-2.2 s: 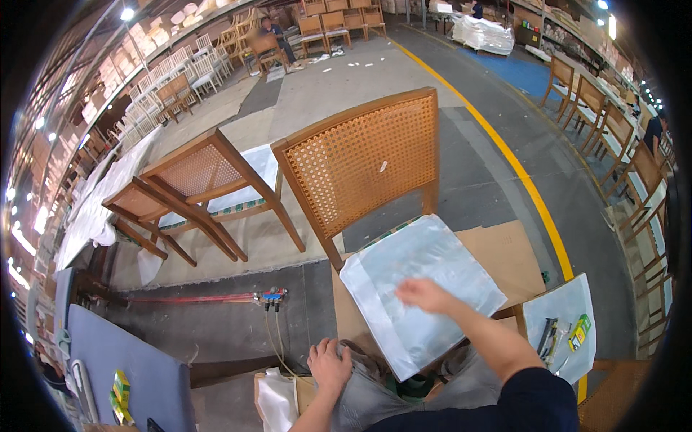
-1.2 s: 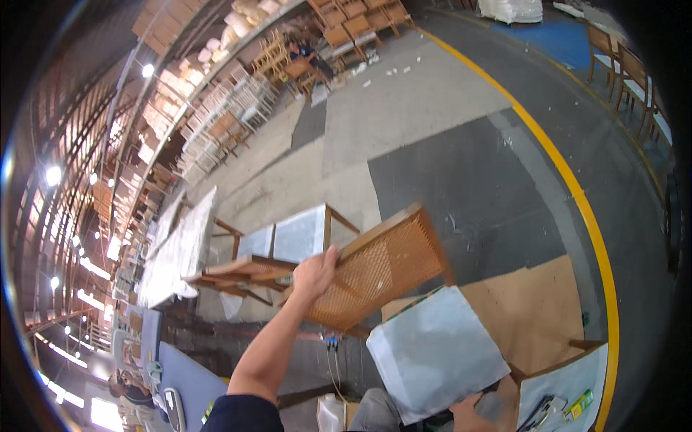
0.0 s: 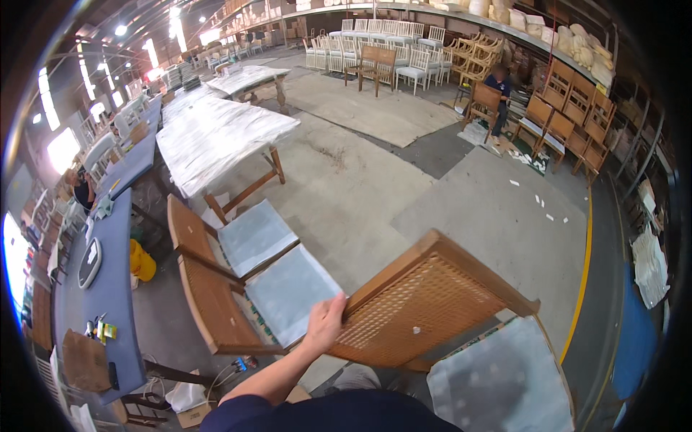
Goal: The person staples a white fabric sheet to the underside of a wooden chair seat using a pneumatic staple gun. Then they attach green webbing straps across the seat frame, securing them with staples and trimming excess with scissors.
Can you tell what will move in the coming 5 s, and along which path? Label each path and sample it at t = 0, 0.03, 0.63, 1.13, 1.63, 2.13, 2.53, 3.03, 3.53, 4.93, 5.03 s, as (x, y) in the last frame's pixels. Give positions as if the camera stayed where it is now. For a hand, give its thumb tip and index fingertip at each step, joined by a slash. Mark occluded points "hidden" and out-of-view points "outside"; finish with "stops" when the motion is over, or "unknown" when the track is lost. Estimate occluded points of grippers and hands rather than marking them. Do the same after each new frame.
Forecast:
cane-back wooden chair with white fabric seat: (460, 340) (462, 330) (389, 199) (320, 176) (294, 191) (294, 195) (292, 170) (339, 150) stops
left hand: (342, 293)/(342, 315) (339, 288)/(340, 310) (291, 201)/(303, 215) (264, 175)/(266, 180) (254, 174)/(251, 182) (256, 173)/(251, 181) (258, 155)/(250, 164) (332, 131)/(326, 135) (355, 108)/(351, 114) (355, 63)/(354, 66) (357, 62)/(356, 65)

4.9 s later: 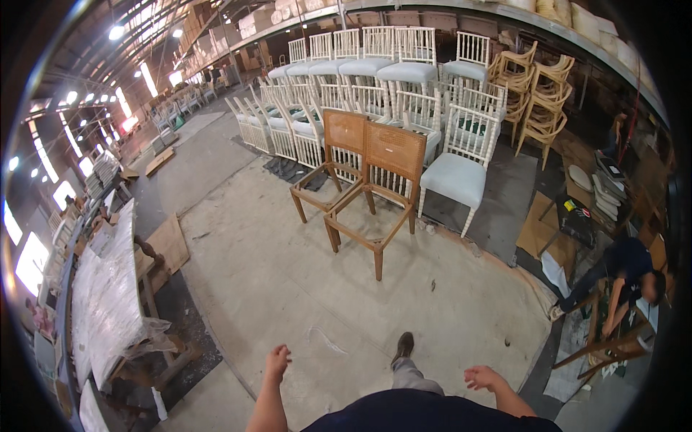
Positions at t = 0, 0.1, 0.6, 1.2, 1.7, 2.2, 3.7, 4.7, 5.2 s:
seatless cane-back wooden chair frame: (381, 200) (381, 200) (381, 200) (390, 189) (391, 191) (358, 248) hidden hidden hidden
left hand: (288, 345)/(289, 343) (299, 321)/(300, 321) (338, 320)/(341, 327) (322, 258)/(321, 266) (441, 305)/(445, 314) (516, 355)/(516, 352) unknown
right hand: (463, 372)/(463, 372) (471, 333)/(471, 334) (425, 193)/(425, 196) (394, 132)/(400, 133) (383, 134)/(380, 137) (350, 168)/(355, 165) unknown

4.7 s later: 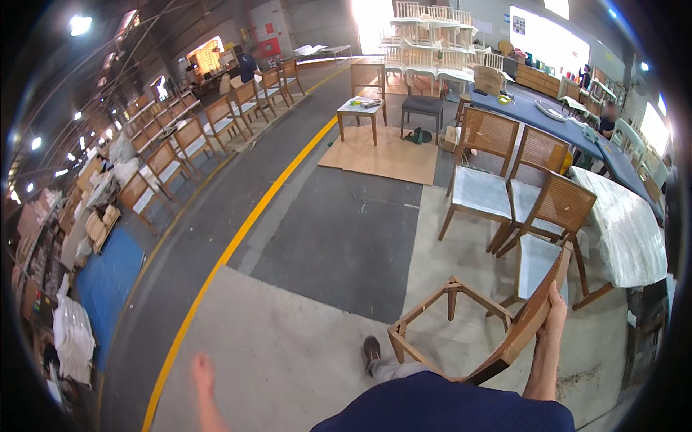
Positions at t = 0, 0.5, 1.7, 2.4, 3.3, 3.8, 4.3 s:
seatless cane-back wooden chair frame: (487, 329) (412, 229) (395, 120) (411, 129) (413, 122) stops
left hand: (210, 356)/(207, 351) (257, 303)/(260, 305) (287, 129)/(286, 129) (344, 104)/(343, 109) (399, 93)/(398, 94) (405, 84)/(405, 84) (421, 110)/(423, 112)
right hand: (555, 278)/(547, 287) (461, 178)/(459, 191) (419, 82)/(420, 89) (419, 110)/(422, 118) (389, 109)/(388, 116) (388, 104)/(385, 108) (402, 113)/(399, 116)

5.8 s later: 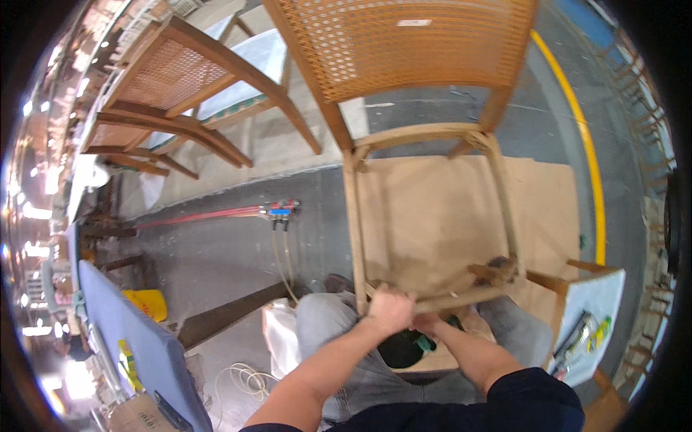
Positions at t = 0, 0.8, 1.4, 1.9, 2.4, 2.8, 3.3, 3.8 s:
seatless cane-back wooden chair frame: (424, 151) (415, 176) (425, 172) stops
green webbing strap: (411, 343) outside (452, 383) (468, 391) (435, 414) (438, 399) (425, 395) (417, 364)
left hand: (411, 314)/(404, 303) (444, 339)/(441, 321) (457, 323)/(472, 314) (451, 373)/(461, 369) (433, 391)/(463, 347) (436, 354)/(446, 343) (413, 336)/(414, 340) (411, 314)/(405, 307)
right hand: (410, 328)/(405, 319) (575, 392)/(589, 374) (439, 384)/(437, 377) (483, 369)/(456, 355) (432, 383)/(420, 381) (447, 350)/(437, 339) (433, 348)/(432, 340) (424, 311)/(422, 304)

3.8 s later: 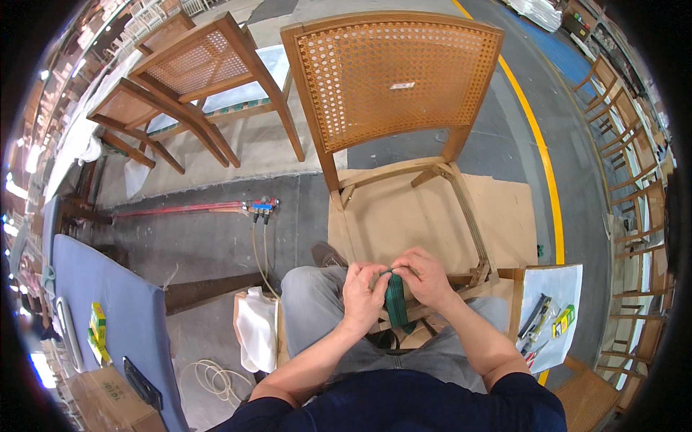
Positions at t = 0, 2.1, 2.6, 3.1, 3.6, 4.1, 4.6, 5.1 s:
green webbing strap: (396, 299) (377, 252) (368, 247) (369, 249) (365, 247) (367, 249) (368, 249) (398, 253)
pneumatic staple gun: (537, 321) (547, 312) (394, 192) (376, 190) (368, 190) (368, 193) (379, 194) (519, 247)
left hand: (386, 274)/(381, 268) (347, 203)/(339, 185) (359, 202)/(350, 182) (365, 206)/(354, 184) (360, 205)/(352, 183) (357, 204)/(354, 189) (356, 209)/(355, 189) (353, 236)/(337, 212)
right hand: (397, 270)/(395, 263) (547, 307)/(554, 301) (385, 183)/(391, 184) (362, 182)/(369, 186) (356, 184)/(365, 191) (355, 187)/(364, 193) (364, 186)/(371, 189) (513, 230)/(513, 235)

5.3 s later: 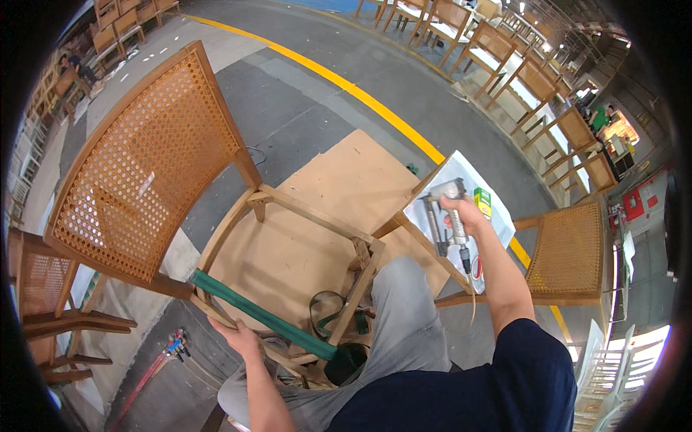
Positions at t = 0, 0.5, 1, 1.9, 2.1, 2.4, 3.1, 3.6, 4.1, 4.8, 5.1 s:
seatless cane-back wooden chair frame: (227, 232) (233, 215) (216, 243) stops
green webbing strap: (270, 319) (270, 319) (275, 323) (263, 294) (243, 322) (256, 303) (254, 317) (258, 326) (253, 317) (248, 296) (253, 291)
pneumatic staple gun: (447, 216) (459, 230) (447, 234) (447, 234) (447, 234) (447, 234) (447, 234) (447, 234) (447, 234) (456, 230) (464, 221)
left hand: (237, 315)/(206, 310) (239, 305)/(223, 302) (324, 338)/(325, 335) (307, 324)/(320, 324) (294, 339)/(307, 338) (306, 328)/(320, 328) (240, 355)/(248, 352) (304, 330)/(308, 341) (302, 330)/(300, 334) (291, 315)/(285, 311) (293, 314)/(288, 309)
right hand: (438, 195)/(438, 198) (447, 208)/(449, 216) (314, 324)/(320, 323) (334, 324)/(332, 320) (318, 338)/(320, 347) (313, 325)/(319, 327) (303, 323)/(303, 327) (296, 312)/(294, 318) (268, 292)/(268, 303) (460, 224)/(468, 223) (468, 220)/(470, 209)

